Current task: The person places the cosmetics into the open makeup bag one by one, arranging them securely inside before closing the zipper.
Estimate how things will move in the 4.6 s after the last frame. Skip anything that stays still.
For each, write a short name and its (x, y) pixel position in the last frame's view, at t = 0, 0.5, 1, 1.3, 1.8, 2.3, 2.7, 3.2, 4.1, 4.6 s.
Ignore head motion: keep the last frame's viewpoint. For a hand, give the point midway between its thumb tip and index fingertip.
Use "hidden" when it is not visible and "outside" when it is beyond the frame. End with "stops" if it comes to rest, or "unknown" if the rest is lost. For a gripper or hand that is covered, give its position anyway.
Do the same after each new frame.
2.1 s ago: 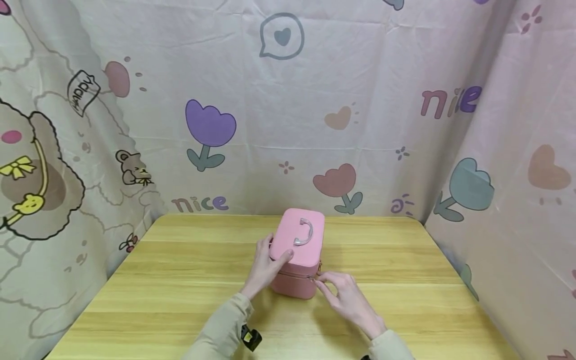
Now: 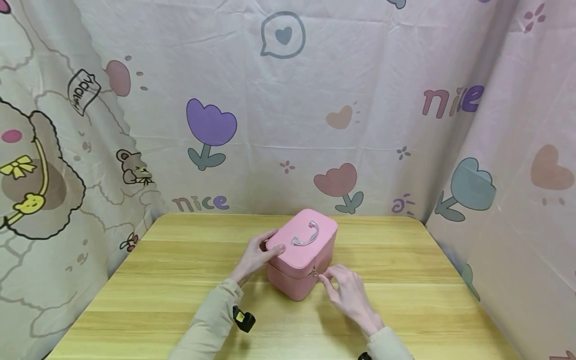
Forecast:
left hand: (275, 240) (275, 239) (275, 240) (275, 239) (275, 240) (268, 240) (269, 244) (267, 236) (270, 223) (268, 229)
right hand: (316, 283) (319, 285) (318, 267) (313, 258) (306, 258) (308, 255) (309, 251) (314, 248) (321, 247) (331, 241)

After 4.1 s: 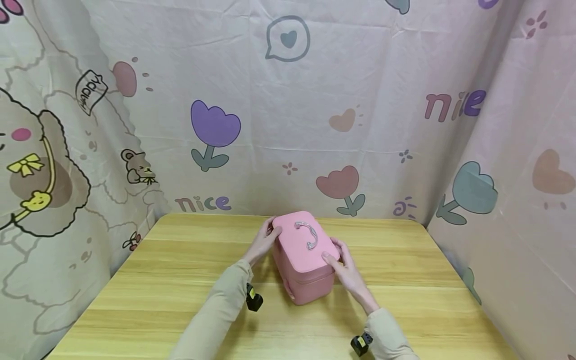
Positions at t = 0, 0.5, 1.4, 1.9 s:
left hand: (272, 224) (270, 230) (268, 239) (269, 245)
right hand: (323, 248) (333, 243) (336, 247) (338, 241)

